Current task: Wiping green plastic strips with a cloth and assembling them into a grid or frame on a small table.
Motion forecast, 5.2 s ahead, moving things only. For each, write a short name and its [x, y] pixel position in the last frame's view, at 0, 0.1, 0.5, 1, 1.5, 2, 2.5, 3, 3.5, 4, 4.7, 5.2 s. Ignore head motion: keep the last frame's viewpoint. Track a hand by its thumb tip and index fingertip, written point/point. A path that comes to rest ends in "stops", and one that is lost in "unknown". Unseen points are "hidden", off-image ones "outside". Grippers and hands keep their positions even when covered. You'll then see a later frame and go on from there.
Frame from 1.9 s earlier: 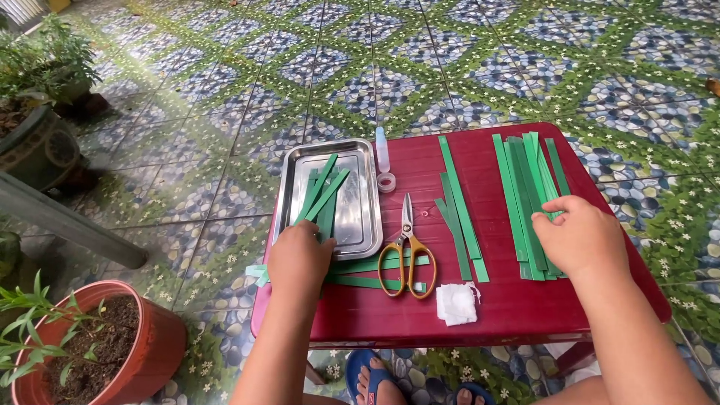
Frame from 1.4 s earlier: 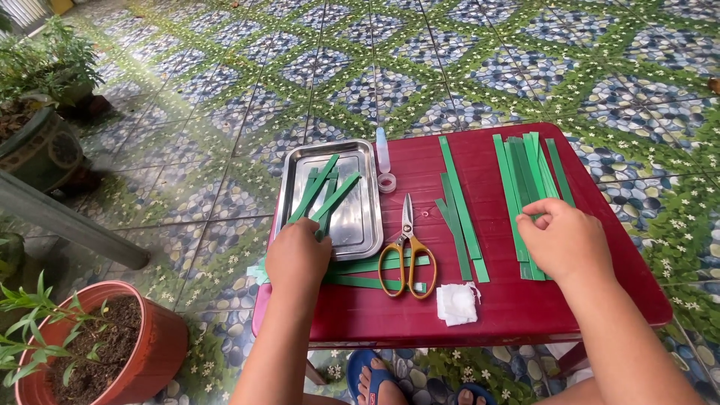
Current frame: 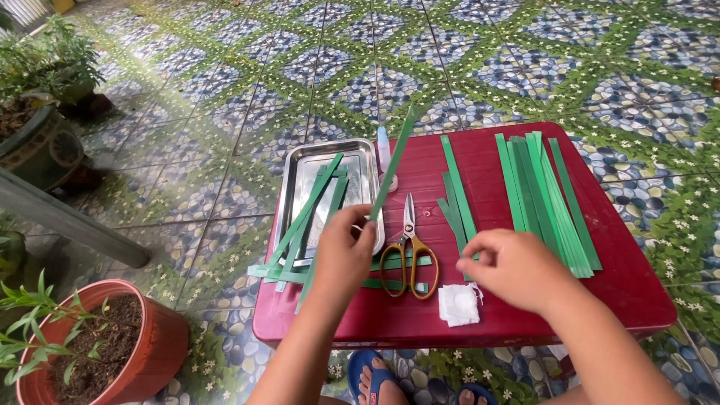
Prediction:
green plastic strip: [388, 180] [391, 196] [398, 211] [400, 211] [399, 213] [440, 233] [447, 253] [454, 237] [447, 249] [449, 234] [459, 237] [448, 247]
folded white cloth: [459, 305] [457, 308] [464, 304] [469, 314] [461, 299] [443, 251] [495, 220] [440, 255] [491, 221] [434, 256] [442, 254] [495, 219]
left hand: [372, 226]/[374, 213] [381, 233]/[385, 224] [388, 231]/[394, 235] [387, 231]/[395, 234] [386, 228]/[407, 235] [421, 257]/[433, 261] [417, 268]/[423, 289] [424, 262]/[416, 288] [420, 263]/[431, 286] [419, 261]/[420, 270] [427, 264]/[430, 268] [420, 268]/[424, 273]
right hand: [468, 270]/[464, 262] [450, 299]/[458, 276] [452, 310]/[473, 301] [451, 305]/[478, 293] [458, 305]/[458, 282] [437, 257]/[448, 232] [496, 215]/[498, 220] [435, 253]/[433, 248] [490, 222]/[490, 214] [429, 257]/[421, 248] [433, 251]/[441, 256] [492, 212]/[497, 217]

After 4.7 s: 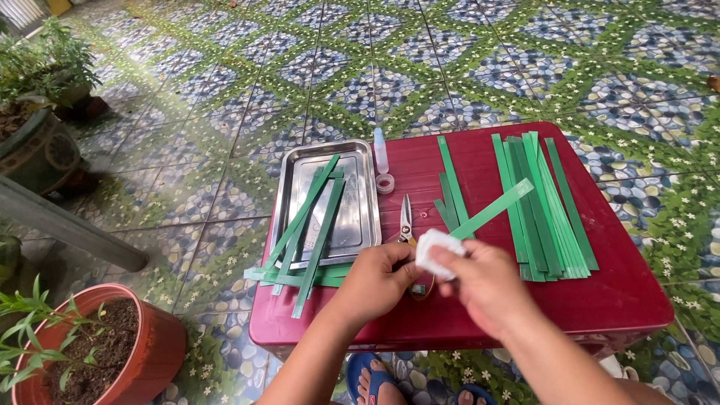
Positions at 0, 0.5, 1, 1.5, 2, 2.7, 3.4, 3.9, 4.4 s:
green plastic strip: [456, 236] [445, 246] [422, 218] [342, 220] [412, 249] [418, 231] [417, 232] [437, 233] [460, 237]
folded white cloth: [439, 253] [491, 218] [449, 245] [435, 261] [437, 252] [516, 208] [513, 206] [460, 234] [442, 248]
left hand: [424, 263]/[427, 267] [417, 268]/[420, 273] [406, 246]/[414, 246] [358, 218]/[353, 221] [428, 248]/[423, 244] [400, 232]/[403, 230] [403, 234]/[407, 227] [391, 226]/[410, 234] [425, 251]/[426, 240]
right hand: [430, 250]/[438, 255] [489, 211]/[494, 215] [438, 240]/[438, 235] [431, 264]/[424, 253] [435, 247]/[431, 246] [517, 196]/[520, 211] [513, 201]/[511, 194] [453, 223]/[464, 237] [435, 234]/[441, 247]

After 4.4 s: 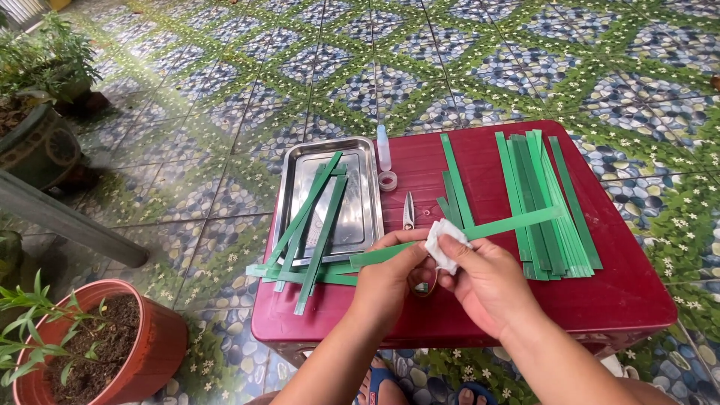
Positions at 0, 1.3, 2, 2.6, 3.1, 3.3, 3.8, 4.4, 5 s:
green plastic strip: [464, 235] [442, 231] [434, 221] [487, 231] [485, 227] [488, 229] [486, 227] [499, 232] [506, 230]
folded white cloth: [446, 245] [456, 239] [470, 300] stops
left hand: [428, 249]/[429, 237] [408, 240]/[410, 228] [395, 229]/[392, 219] [400, 228]/[396, 219] [392, 223]/[393, 218] [392, 224]/[392, 219] [392, 225]/[392, 219] [409, 235]/[406, 223] [410, 238]/[406, 219]
right hand: [439, 232]/[445, 245] [450, 230]/[461, 240] [447, 261]/[452, 253] [467, 234]/[466, 225] [465, 230]/[465, 222] [465, 228]/[463, 223] [458, 233]/[457, 221] [452, 236]/[449, 222] [454, 236]/[456, 220]

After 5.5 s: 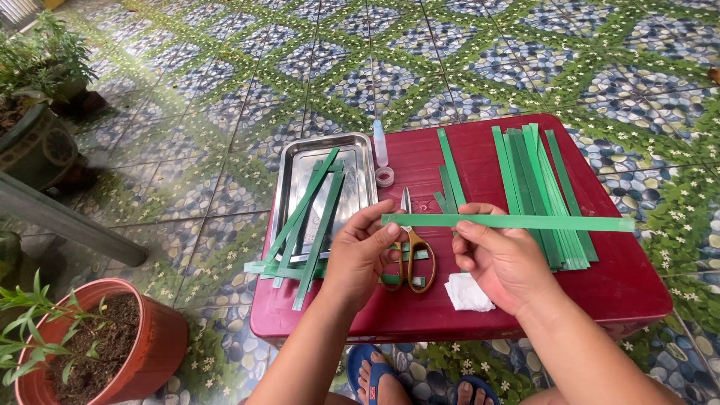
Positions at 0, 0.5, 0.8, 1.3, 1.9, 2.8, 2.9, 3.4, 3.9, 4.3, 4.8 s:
green plastic strip: [506, 222] [505, 221] [505, 222] [529, 218] [560, 258] [547, 240] [549, 241] [549, 243] [543, 231] [514, 230] [531, 231]
left hand: [395, 229]/[389, 206] [397, 230]/[391, 207] [398, 230]/[392, 207] [408, 236]/[401, 209] [437, 289]/[430, 244] [414, 243]/[384, 208] [408, 237]/[383, 209] [401, 236]/[377, 211] [409, 230]/[383, 221] [417, 234]/[405, 218] [422, 239]/[412, 227]
right hand: [459, 227]/[462, 210] [461, 226]/[462, 210] [462, 224]/[462, 210] [491, 225]/[487, 207] [604, 264]/[599, 237] [543, 240]/[541, 226] [535, 240]/[529, 225] [523, 237]/[518, 226] [501, 227]/[497, 217] [466, 227]/[462, 217] [445, 241]/[450, 231]

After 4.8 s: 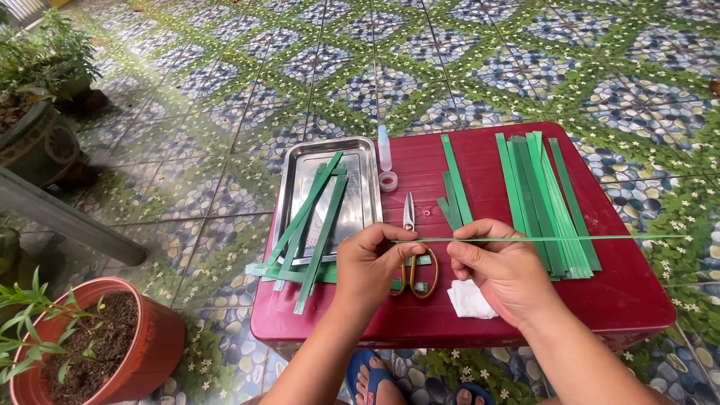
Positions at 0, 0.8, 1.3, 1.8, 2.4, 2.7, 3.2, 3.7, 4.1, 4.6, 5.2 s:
green plastic strip: [538, 239] [551, 259] [570, 263] [565, 282] [529, 248] [525, 242] [516, 237] [519, 236] [520, 237] [506, 235] [517, 237]
left hand: [428, 244]/[418, 232] [416, 242]/[418, 230] [425, 250]/[430, 240] [425, 249]/[428, 239] [407, 246]/[407, 238] [403, 244]/[402, 236] [420, 246]/[413, 238] [423, 249]/[417, 239] [423, 250]/[418, 242] [418, 262]/[414, 253] [424, 257]/[417, 238]
right hand: [450, 246]/[455, 236] [449, 249]/[452, 242] [440, 255]/[444, 247] [436, 256]/[441, 249] [450, 249]/[452, 236] [452, 245]/[454, 235] [454, 244]/[456, 236] [451, 246]/[453, 238] [452, 249]/[451, 237] [449, 249]/[446, 244] [445, 251]/[444, 238]

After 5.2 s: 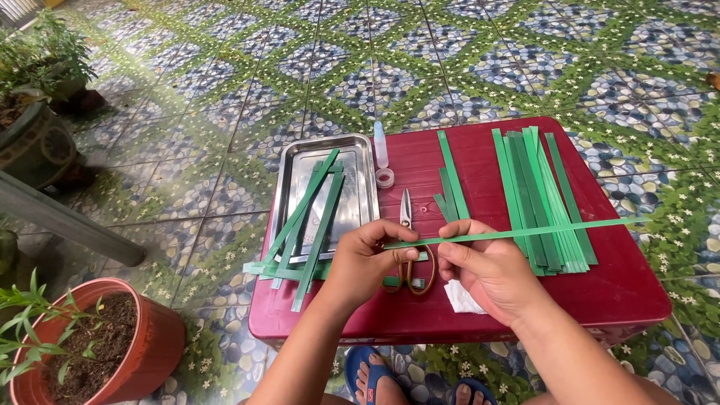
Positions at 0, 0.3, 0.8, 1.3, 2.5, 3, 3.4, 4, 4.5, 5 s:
green plastic strip: [513, 233] [514, 233] [504, 235] [494, 237] [420, 223] [395, 220] [412, 226] [534, 191] [553, 191] [552, 192]
left hand: [421, 253]/[414, 235] [416, 246]/[410, 233] [405, 238]/[389, 215] [403, 226]/[403, 222] [341, 211]/[334, 205] [327, 206]/[320, 202] [326, 199]/[330, 190] [318, 238]/[313, 227] [330, 238]/[321, 233] [324, 240]/[319, 225]
right hand: [441, 248]/[441, 234] [443, 246]/[442, 233] [446, 242]/[444, 230] [447, 240]/[445, 230] [457, 235]/[454, 225] [458, 232]/[457, 223] [464, 253]/[449, 240] [552, 220]/[548, 223] [562, 222]/[557, 219] [560, 210]/[556, 210]

